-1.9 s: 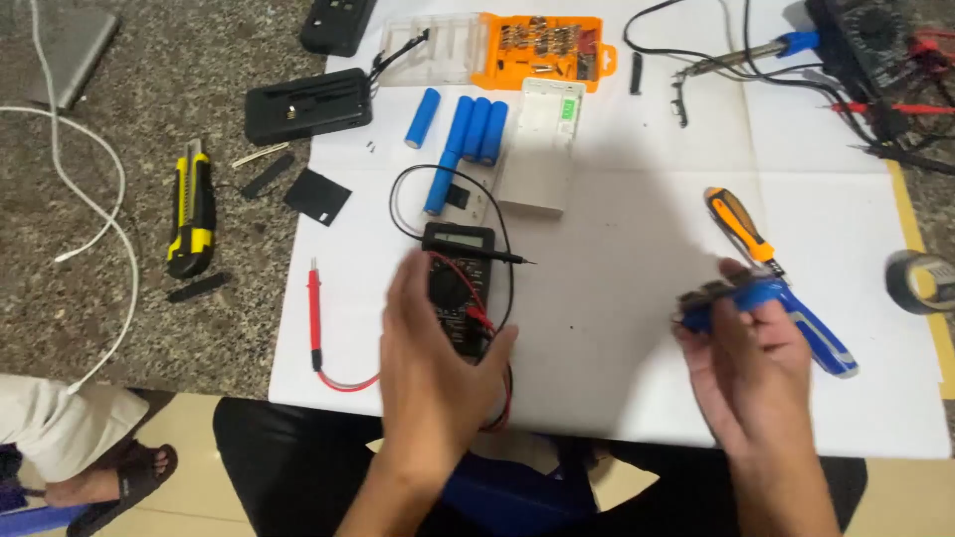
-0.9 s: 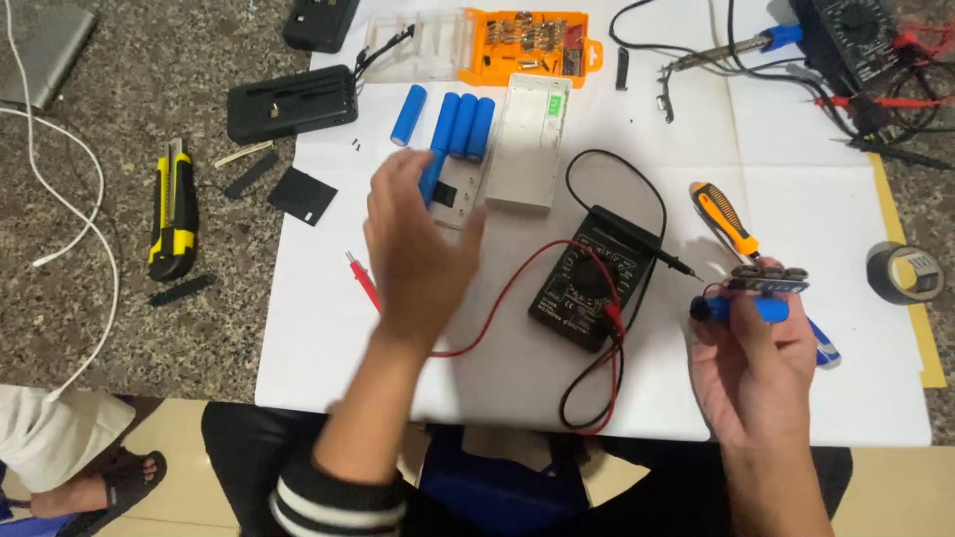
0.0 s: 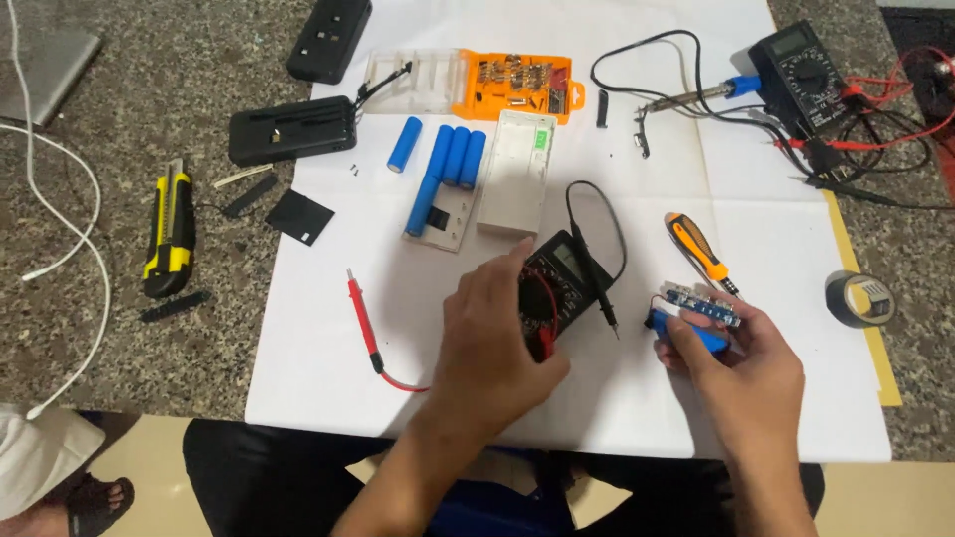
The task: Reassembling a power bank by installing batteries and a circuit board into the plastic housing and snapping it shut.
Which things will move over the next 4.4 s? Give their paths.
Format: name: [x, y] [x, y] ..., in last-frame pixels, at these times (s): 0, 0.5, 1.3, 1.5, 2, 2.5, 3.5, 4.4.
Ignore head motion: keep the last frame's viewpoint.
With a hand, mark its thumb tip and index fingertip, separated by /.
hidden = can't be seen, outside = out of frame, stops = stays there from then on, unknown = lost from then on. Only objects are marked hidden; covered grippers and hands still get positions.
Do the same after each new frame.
black multimeter with test leads: [555, 291] [550, 333] [708, 262] [794, 296] outside outside [778, 533] [388, 464]
left hand: [558, 357]/[529, 245] [536, 380]/[565, 366] [422, 390]/[364, 405] [344, 317]/[332, 347] [192, 404]/[188, 467] [713, 497]/[615, 470] [593, 433]/[554, 478] outside/[324, 375]
right hand: [676, 321]/[701, 298] [666, 288]/[647, 236] [746, 291]/[745, 261] [856, 283]/[804, 272] outside outside [846, 535]/[735, 431] [452, 445]/[427, 399]

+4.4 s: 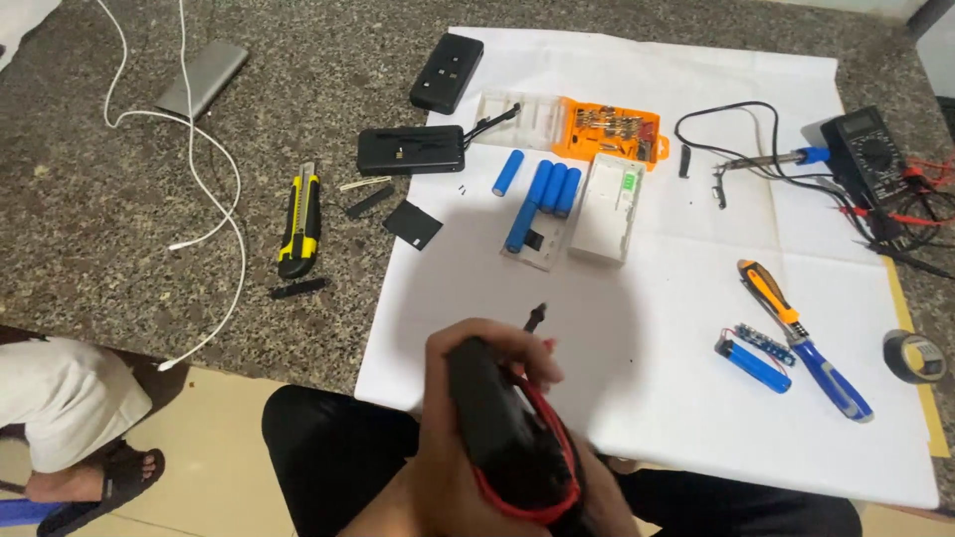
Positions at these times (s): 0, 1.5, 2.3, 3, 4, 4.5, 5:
black multimeter with test leads: [515, 436] [273, 137] [266, 149] stops
blue battery wired to a circuit board: [757, 359] [757, 359] [741, 346] [727, 367] [753, 380] [639, 359] [610, 328]
white cover panel with blue batteries: [542, 212] [542, 212] [538, 206] [499, 294] [616, 345] stops
left hand: [568, 499]/[516, 348] [268, 104]/[253, 113] [561, 276]/[505, 207] [461, 345]/[458, 269] [585, 335]/[591, 299] [611, 375]/[620, 348] [593, 346]/[594, 306]
right hand: [541, 436]/[515, 395] [716, 408]/[722, 388] [707, 353]/[747, 328] [695, 368]/[743, 334] [719, 396]/[785, 341] [611, 384]/[637, 315] [639, 328]/[639, 304]

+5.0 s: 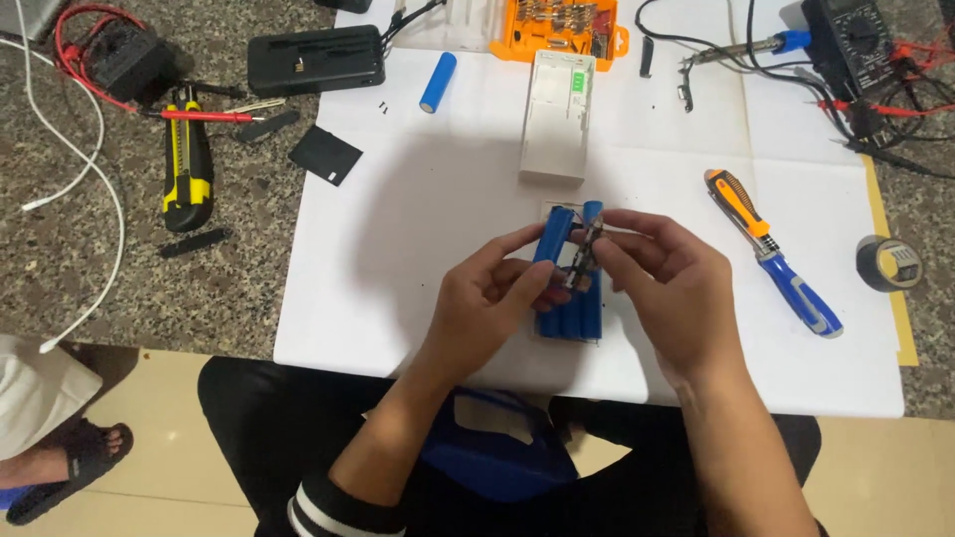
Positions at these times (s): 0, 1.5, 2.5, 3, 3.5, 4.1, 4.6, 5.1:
blue battery wired to a circuit board: [566, 249] [592, 237] [574, 219] [568, 227] stops
left hand: [548, 272]/[548, 227] [537, 263]/[523, 233] [561, 226]/[549, 196] [554, 228]/[545, 205] [548, 230]/[546, 220] [545, 242]/[563, 192] [539, 249]/[554, 185] [549, 244]/[555, 188]
right hand: [599, 247]/[601, 221] [609, 240]/[616, 211] [574, 216]/[598, 188] [584, 225]/[593, 190] [578, 220]/[587, 195] stops

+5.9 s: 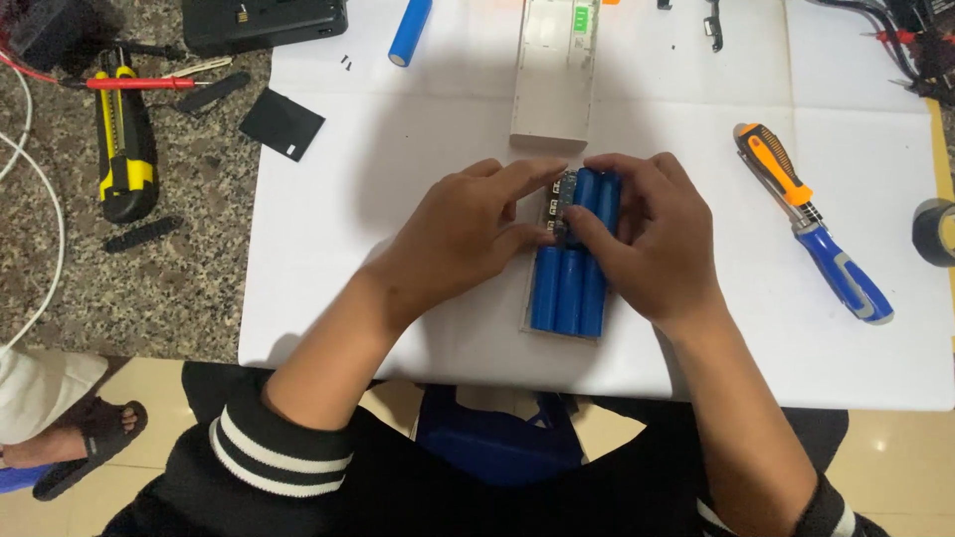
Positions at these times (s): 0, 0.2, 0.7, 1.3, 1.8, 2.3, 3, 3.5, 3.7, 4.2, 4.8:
left hand: [547, 229]/[559, 165] [554, 232]/[573, 146] [546, 243]/[588, 145] [552, 241]/[562, 139] [556, 232]/[553, 133] [548, 241]/[545, 128] [546, 247]/[556, 166] [546, 250]/[543, 145] [545, 252]/[534, 136] [550, 247]/[550, 153] [551, 249]/[551, 139]
right hand: [578, 204]/[594, 165] [580, 203]/[597, 166] [577, 202]/[600, 176] [577, 201]/[594, 173] [584, 198]/[597, 173] [588, 189]/[590, 173] [564, 206]/[586, 174] [561, 210]/[584, 178] [552, 215]/[581, 177] [578, 204]/[585, 177] [585, 193]/[586, 177]

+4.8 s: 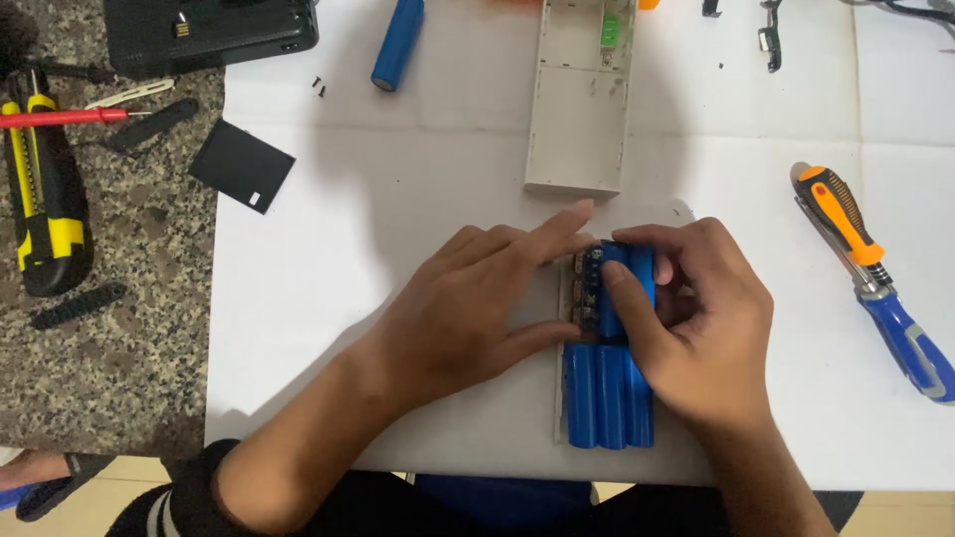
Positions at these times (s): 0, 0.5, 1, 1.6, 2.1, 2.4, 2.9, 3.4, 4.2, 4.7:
left hand: [575, 334]/[580, 212] [577, 316]/[573, 202] [585, 307]/[590, 234] [593, 311]/[609, 228] [597, 298]/[610, 228] [599, 302]/[609, 228] [603, 311]/[594, 209] [594, 289]/[598, 214] [588, 291]/[584, 218] [550, 290]/[538, 216]
right hand: [616, 267]/[618, 246] [603, 271]/[617, 243] [605, 269]/[609, 237] [619, 264]/[625, 237] [632, 267]/[627, 235] [624, 268]/[625, 233] [625, 270]/[627, 229] [627, 268]/[630, 242] [683, 247]/[665, 234] [760, 378]/[760, 358]

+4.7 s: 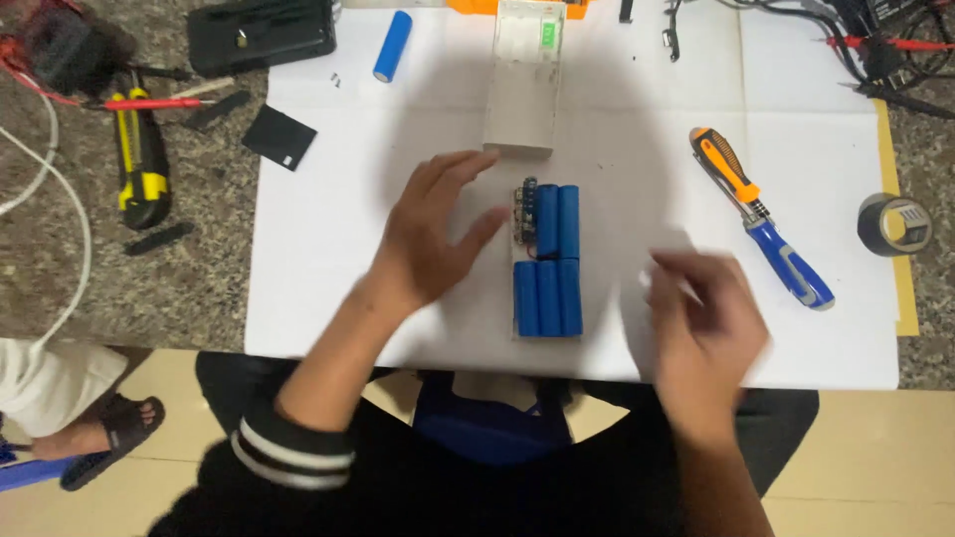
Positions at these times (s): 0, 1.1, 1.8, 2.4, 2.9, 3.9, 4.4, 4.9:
small black plastic plate: [279, 137] [279, 137] [279, 137] [298, 135] [242, 115] [273, 135] stops
white plastic power bank housing: [524, 79] [524, 79] [524, 79] [524, 79] [524, 79] [524, 79] [512, 54] [652, 323]
left hand: [505, 211]/[494, 154] [602, 317]/[579, 243] [617, 347]/[564, 235] [327, 163]/[288, 94] [265, 113]/[261, 94] [454, 71]/[420, 6] [536, 122]/[470, 10] [644, 414]/[658, 304]
right hand: [661, 272]/[662, 258] [614, 419]/[609, 403] [618, 421]/[611, 409] [627, 420]/[621, 407] [629, 417]/[623, 405] [628, 408]/[632, 399] [631, 422]/[619, 410] [670, 312]/[655, 257]

